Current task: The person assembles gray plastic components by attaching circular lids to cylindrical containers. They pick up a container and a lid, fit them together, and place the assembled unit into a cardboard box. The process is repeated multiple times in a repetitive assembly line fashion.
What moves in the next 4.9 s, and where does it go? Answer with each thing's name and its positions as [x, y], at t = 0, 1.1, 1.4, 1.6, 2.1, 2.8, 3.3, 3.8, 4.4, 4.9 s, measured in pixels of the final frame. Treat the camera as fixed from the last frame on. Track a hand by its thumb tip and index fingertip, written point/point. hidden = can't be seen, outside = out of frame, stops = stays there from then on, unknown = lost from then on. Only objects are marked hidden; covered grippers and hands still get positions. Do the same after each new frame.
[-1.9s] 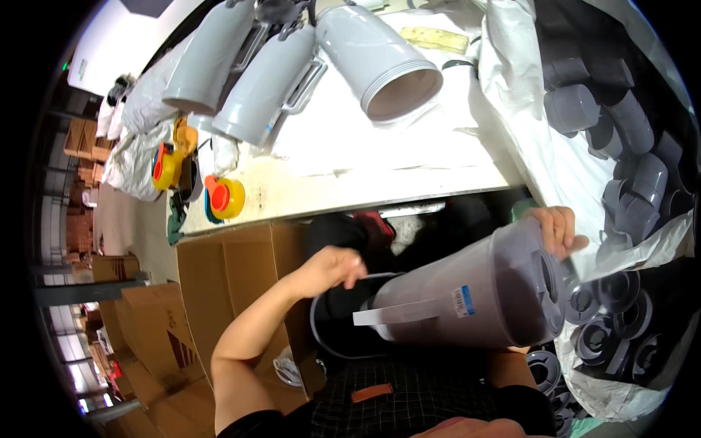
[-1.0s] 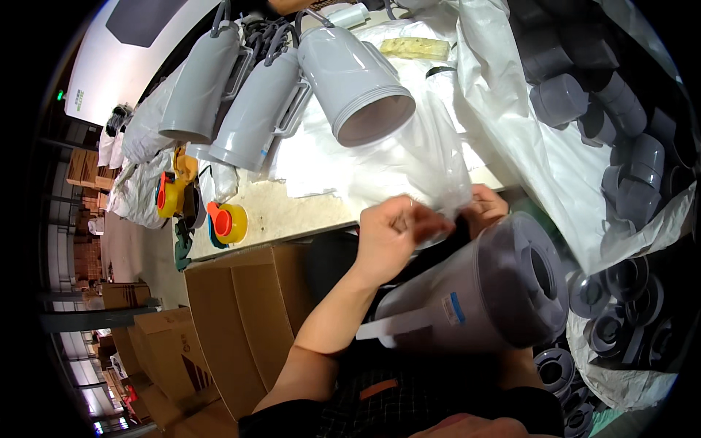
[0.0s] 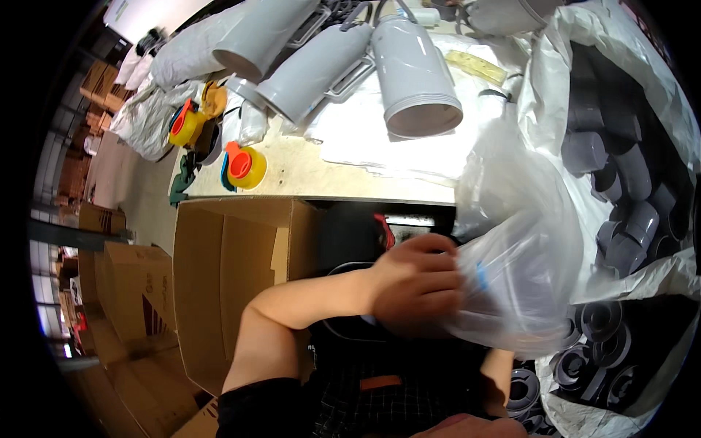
gray flask shell with handle: [487, 287] [283, 279] [302, 293] [289, 294] hidden hidden hidden hidden hidden hidden
gray flask shell with handle: [414, 74] [414, 74] [419, 65] [456, 90] [413, 248] [359, 168] [347, 176] [373, 248] [442, 257] [422, 287]
dark gray cup cap: hidden hidden hidden hidden hidden [599, 208] [584, 238] [428, 329] hidden hidden
dark gray ring lid: hidden hidden hidden hidden hidden hidden hidden [611, 324] [593, 323] [512, 241]
clear plastic bag: [515, 241] [276, 272] [302, 289] [290, 291] hidden hidden hidden hidden hidden hidden
left hand: [444, 292]/[446, 291] [284, 284]/[297, 296] [302, 284]/[305, 286] [264, 259]/[255, 253] [371, 242]/[362, 218] [256, 204]/[268, 189] [245, 211]/[256, 196] [272, 183]/[283, 191] [460, 188]/[475, 163] [431, 255]/[437, 148]
right hand: [515, 269]/[517, 259] [404, 165]/[424, 150] [410, 87]/[430, 85] [470, 169]/[487, 156] [563, 137]/[568, 125] [592, 225]/[616, 200] [578, 248]/[613, 223] [425, 337]/[438, 310] [596, 326]/[604, 332] [515, 283]/[530, 195]

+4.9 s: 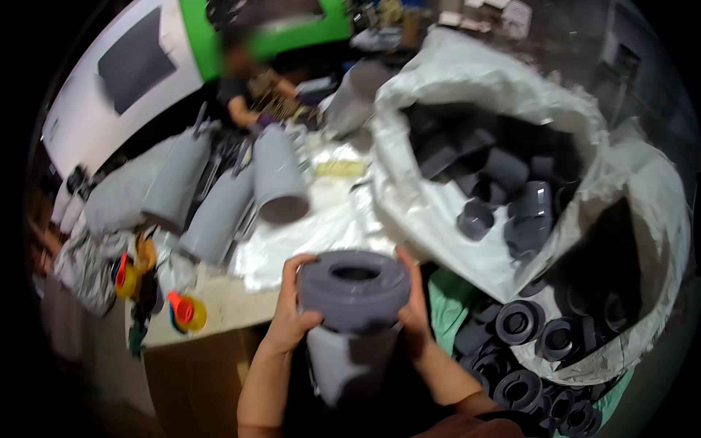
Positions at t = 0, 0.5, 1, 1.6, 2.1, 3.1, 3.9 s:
gray flask shell with handle: [350, 353] [344, 359] [368, 328] [392, 344] [385, 335] [242, 352] [265, 352]
gray flask shell with handle: [279, 173] [279, 173] [279, 173] [279, 173] [279, 173] [279, 173] [282, 159]
dark gray ring lid: [354, 287] [334, 290] [370, 275] [434, 291] [423, 283] [167, 279] hidden
clear plastic bag: hidden hidden hidden [311, 244] [331, 239] [233, 342] [264, 353]
left hand: [322, 319]/[312, 253] [349, 334]/[324, 289] [320, 293]/[329, 296] [315, 239]/[314, 244] [339, 253]/[346, 259] [334, 411]/[334, 404] [249, 348]/[254, 347]
right hand: [396, 313]/[397, 251] [359, 334]/[379, 285] [413, 298]/[420, 286] [461, 247]/[450, 257] [368, 256]/[370, 240] [299, 381]/[279, 361] [304, 166]/[310, 170]

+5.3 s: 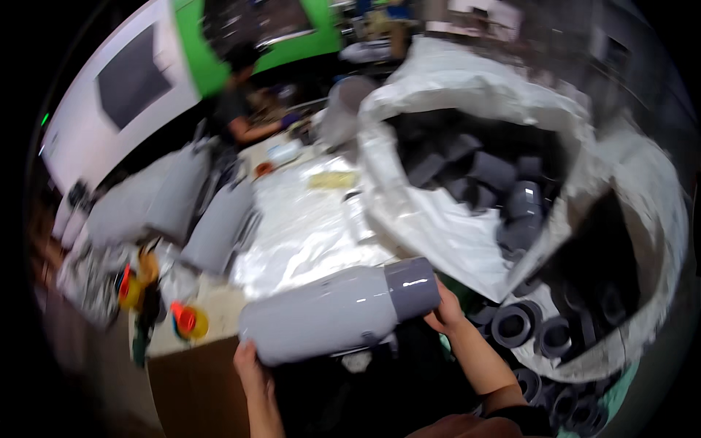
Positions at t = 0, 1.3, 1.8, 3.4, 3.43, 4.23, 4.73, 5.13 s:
gray flask shell with handle: [323, 314] outside outside [393, 420] [402, 424] [412, 400] [408, 405] [387, 381]
dark gray ring lid: hidden hidden [410, 403] [424, 381] [449, 384] [455, 364] [455, 367] [409, 309]
clear plastic bag: hidden hidden hidden hidden hidden [337, 304] [413, 327] [389, 358]
left hand: [248, 341]/[255, 330] [395, 410]/[367, 362] outside/[349, 380] [343, 384]/[342, 376] [339, 388]/[340, 383] [350, 313]/[356, 323] [382, 359]/[379, 350] outside
right hand: [444, 267]/[423, 262] [561, 357]/[579, 341] [467, 404]/[444, 358] [469, 385]/[461, 377] [496, 377]/[482, 379] [375, 340]/[372, 331] [453, 340]/[456, 318] [416, 417]/[420, 395]

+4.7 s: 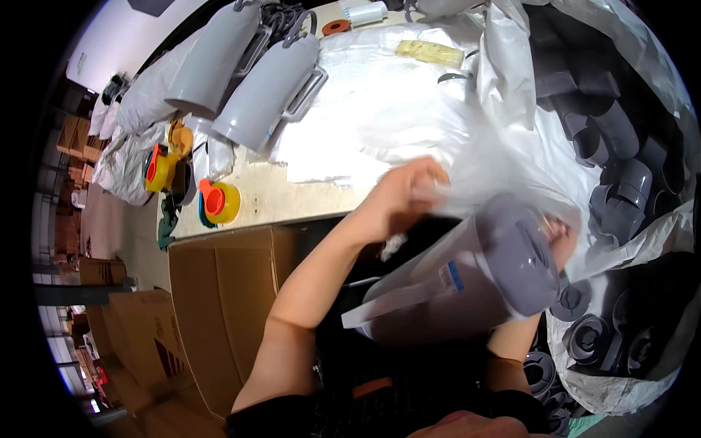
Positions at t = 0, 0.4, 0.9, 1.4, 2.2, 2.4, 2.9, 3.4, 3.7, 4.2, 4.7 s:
gray flask shell with handle: [449, 283] [430, 246] [232, 325] [284, 364] hidden hidden hidden hidden hidden hidden hidden
gray flask shell with handle: [268, 93] [268, 93] [268, 93] [268, 93] [283, 98] [291, 110] [299, 163] [347, 214] [376, 192] [345, 227] [421, 234]
dark gray cup cap: hidden hidden hidden hidden hidden [593, 142] [453, 206] [480, 219] [502, 244] [455, 286] hidden
dark gray ring lid: [519, 254] [486, 160] [190, 307] hidden hidden hidden hidden hidden hidden hidden hidden
clear plastic bag: [493, 175] [443, 217] [225, 322] [283, 362] hidden hidden hidden hidden hidden hidden hidden
left hand: [444, 202]/[444, 189] [352, 341]/[354, 331] [299, 350]/[309, 350] [250, 378]/[253, 371] [260, 128]/[261, 130] [265, 173]/[260, 164] [208, 242]/[215, 221] [247, 228]/[255, 216] [250, 188]/[260, 184] [220, 237]/[240, 236] [386, 156]/[385, 144]
right hand: [531, 216]/[538, 192] [444, 305]/[457, 280] [284, 321]/[273, 307] [390, 275]/[386, 273] [576, 159]/[578, 153] [572, 165]/[580, 143] [475, 184]/[473, 166] [516, 241]/[508, 176] [523, 259]/[519, 224] [486, 283]/[491, 259] [566, 322]/[576, 303]

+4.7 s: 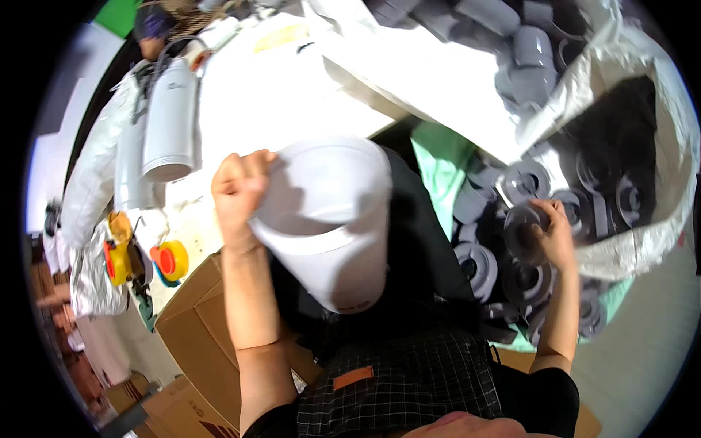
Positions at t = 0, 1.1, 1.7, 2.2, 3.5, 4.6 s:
gray flask shell with handle: [326, 224] [291, 252] [364, 232] [356, 204] [331, 211] [296, 375]
dark gray ring lid: [528, 230] [307, 171] [430, 186] [422, 168] [334, 115] hidden
clear plastic bag: hidden hidden hidden [258, 119] [338, 135] [295, 378]
left hand: [246, 181]/[250, 168] [326, 226]/[268, 176] [286, 222]/[294, 218] [270, 123]/[270, 127] [337, 343]/[333, 337] [278, 373]/[278, 364]
right hand: [536, 227]/[537, 206] [331, 219]/[348, 143] [486, 147]/[475, 153] [431, 109]/[421, 123] [376, 260]/[367, 240] [372, 160]/[369, 147]

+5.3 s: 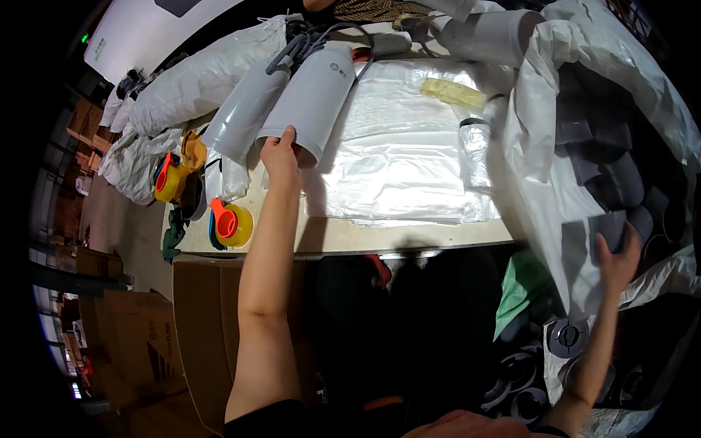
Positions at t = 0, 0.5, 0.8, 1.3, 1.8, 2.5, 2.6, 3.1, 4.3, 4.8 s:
gray flask shell with handle: [310, 104] [266, 202] [308, 235] [328, 335] [433, 322] [426, 345] [419, 343] [410, 342] [460, 327] [444, 320]
dark gray cup cap: [608, 233] [584, 247] [560, 247] [428, 367] hidden hidden hidden hidden hidden hidden
dark gray ring lid: [567, 337] [567, 337] [567, 337] [567, 337] [564, 330] [473, 281] [454, 275] [441, 267] [522, 308] [502, 298]
clear plastic bag: hidden hidden hidden hidden hidden hidden hidden hidden [400, 172] [436, 200]
left hand: [281, 128]/[284, 128] [232, 254]/[228, 246] [215, 283]/[218, 266] [224, 340]/[220, 322] [399, 271]/[390, 243] [416, 343]/[437, 205] [401, 346]/[417, 209] [426, 317]/[414, 262] [403, 184]/[399, 187] [428, 213]/[434, 217]
right hand: [601, 240]/[627, 221] [583, 275]/[613, 228] [522, 291]/[576, 238] [415, 380]/[427, 347] [571, 336]/[589, 334] [556, 306]/[544, 246] [506, 322]/[505, 242] [435, 325]/[485, 272] [557, 253]/[545, 267] [443, 237]/[442, 233]

